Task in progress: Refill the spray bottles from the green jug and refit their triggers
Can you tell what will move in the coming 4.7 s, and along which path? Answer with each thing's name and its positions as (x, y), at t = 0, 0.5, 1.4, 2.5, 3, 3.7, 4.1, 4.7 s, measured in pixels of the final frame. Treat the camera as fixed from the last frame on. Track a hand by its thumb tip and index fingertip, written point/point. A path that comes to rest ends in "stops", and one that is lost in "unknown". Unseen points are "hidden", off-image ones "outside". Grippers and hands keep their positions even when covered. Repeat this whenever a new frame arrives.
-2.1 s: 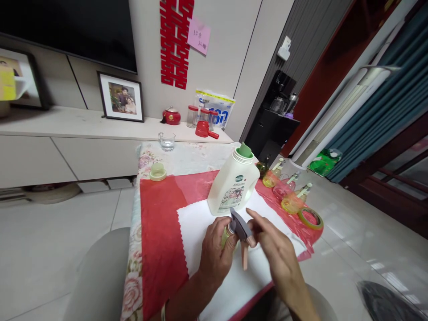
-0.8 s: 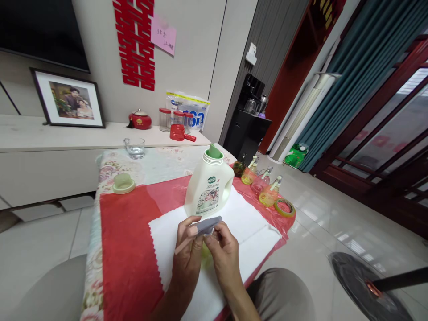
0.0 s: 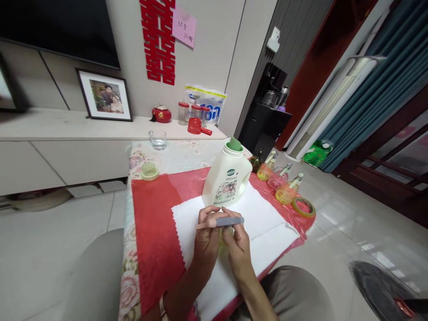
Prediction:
yellow spray bottle: (222, 242) (223, 243) (222, 234) (222, 235) (222, 235) (223, 233) (220, 234) (170, 192)
gray spray head with orange trigger: (226, 221) (223, 217) (223, 214) (225, 218) (227, 215) (229, 202) (223, 204) (161, 166)
left hand: (220, 219)/(226, 218) (217, 224)/(225, 214) (229, 223)/(226, 222) unknown
right hand: (224, 227)/(220, 214) (223, 226)/(225, 217) (218, 234)/(224, 217) (231, 227)/(221, 216) (228, 224)/(223, 216) (226, 216)/(226, 212) (222, 216)/(223, 214) (245, 219)/(243, 208)

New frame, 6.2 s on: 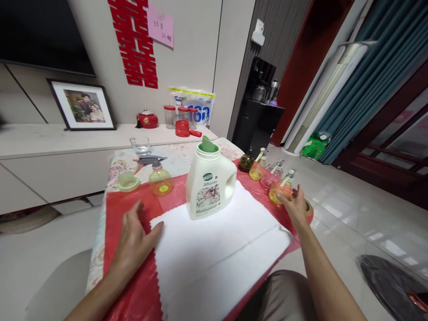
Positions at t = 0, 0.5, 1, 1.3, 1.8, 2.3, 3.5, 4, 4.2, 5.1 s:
yellow spray bottle: (280, 193) (278, 194) (227, 233) (227, 245) (224, 249) (227, 265) (221, 231) (250, 157) (244, 153) (240, 141)
gray spray head with pale green trigger: (288, 177) (293, 174) (239, 206) (238, 213) (240, 203) (261, 182) hidden (196, 236) stops
left hand: (161, 219)/(141, 201) (193, 247)/(187, 221) (239, 250)/(220, 215) (237, 269)/(222, 228) (236, 283)/(225, 237) (232, 319)/(228, 257) (223, 265)/(202, 211) (213, 266)/(225, 239) (212, 267)/(225, 240) (212, 266)/(223, 243)

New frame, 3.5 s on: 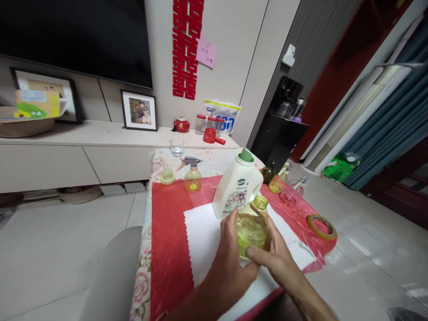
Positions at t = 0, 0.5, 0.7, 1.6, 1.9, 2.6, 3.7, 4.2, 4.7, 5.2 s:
yellow spray bottle: (251, 230) (278, 170) (273, 166) (270, 155) (270, 152) (267, 143) (281, 191) (209, 240) (191, 235) (205, 242)
gray spray head with pale green trigger: hidden (227, 231) (227, 231) (227, 231) (227, 231) (227, 231) hidden (231, 236) (229, 239) (314, 198)
left hand: (253, 259)/(236, 210) (239, 262)/(251, 239) (237, 263)/(251, 241) (238, 262)/(249, 243) (238, 261)/(249, 244) (237, 260)/(249, 245) (237, 252)/(242, 235) (221, 252)/(210, 224) (202, 243)/(190, 220) (214, 257)/(202, 226)
right hand: (252, 250)/(251, 207) (271, 180)/(278, 156) (270, 176)/(274, 152) (283, 162)/(267, 143) (285, 157)/(264, 140) (282, 143)/(262, 138) (274, 205)/(276, 175) (235, 248)/(226, 226) (241, 237)/(231, 234) (285, 203)/(289, 188)

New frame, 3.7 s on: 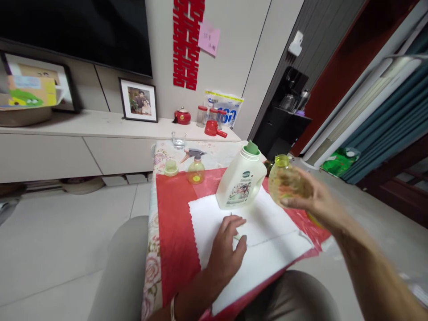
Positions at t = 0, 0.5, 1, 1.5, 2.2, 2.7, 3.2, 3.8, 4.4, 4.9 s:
yellow spray bottle: (286, 184) (215, 229) (198, 224) (211, 230) (226, 236) (228, 237) (228, 238) (225, 236) (222, 234) (205, 210)
gray spray head with pale green trigger: hidden (235, 226) (232, 229) (320, 190) (261, 211) (247, 218) (242, 204) (239, 203) (238, 203) (219, 182)
left hand: (241, 240)/(246, 224) (227, 239)/(216, 214) (209, 231)/(196, 210) (220, 244)/(207, 216) (234, 253)/(220, 220) (237, 253)/(224, 219) (238, 251)/(225, 222) (234, 248)/(221, 221) (231, 245)/(218, 219) (211, 224)/(202, 196)
right hand: (278, 197)/(281, 168) (239, 237)/(230, 216) (244, 226)/(234, 224) (291, 194)/(295, 181) (246, 218)/(247, 201) (238, 224)/(242, 211) (240, 220)/(240, 211) (233, 219)/(232, 207) (232, 218)/(227, 210) (237, 230)/(236, 214)

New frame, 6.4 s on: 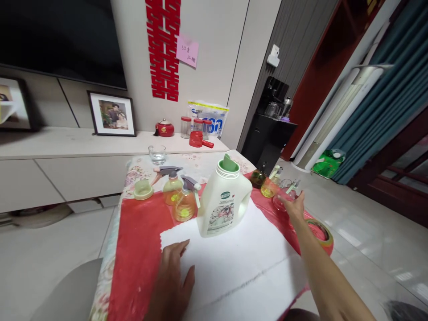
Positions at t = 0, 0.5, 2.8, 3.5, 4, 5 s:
pink spray bottle: (283, 201) hidden (181, 300) (231, 264) (266, 182) (255, 157)
gray spray head with mint green trigger: (293, 186) hidden hidden hidden (215, 268) (215, 268)
left hand: (188, 264)/(187, 244) (192, 269)/(198, 250) outside/(187, 261) (228, 278)/(221, 231) (204, 264)/(205, 237) (203, 266)/(207, 242)

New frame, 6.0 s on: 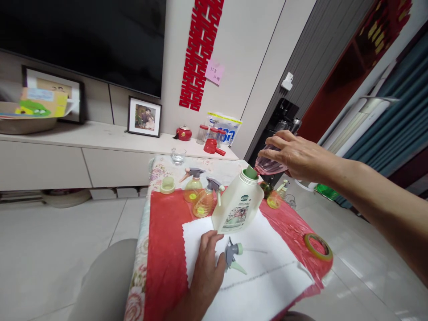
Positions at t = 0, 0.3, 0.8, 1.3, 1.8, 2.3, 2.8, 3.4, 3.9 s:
pink spray bottle: (272, 160) (272, 161) (281, 209) (211, 251) (212, 255) (227, 268) (232, 268) stops
gray spray head with mint green trigger: (231, 254) (231, 254) (231, 254) (233, 253) (278, 229) (306, 220) (260, 237) (249, 228) (247, 228)
left hand: (218, 255)/(224, 238) (218, 256)/(224, 239) (227, 256)/(227, 236) (222, 265)/(207, 234) (217, 271)/(207, 236) (230, 294)/(223, 248) (238, 292)/(230, 248) (242, 288)/(229, 247) (240, 289)/(228, 246)
right hand: (281, 161)/(259, 156) (283, 161)/(260, 156) (279, 227)/(279, 191) (246, 255)/(233, 244) (272, 235)/(271, 224) (283, 220)/(288, 202) (248, 248)/(245, 233) (247, 245)/(248, 234) (247, 249)/(242, 232)

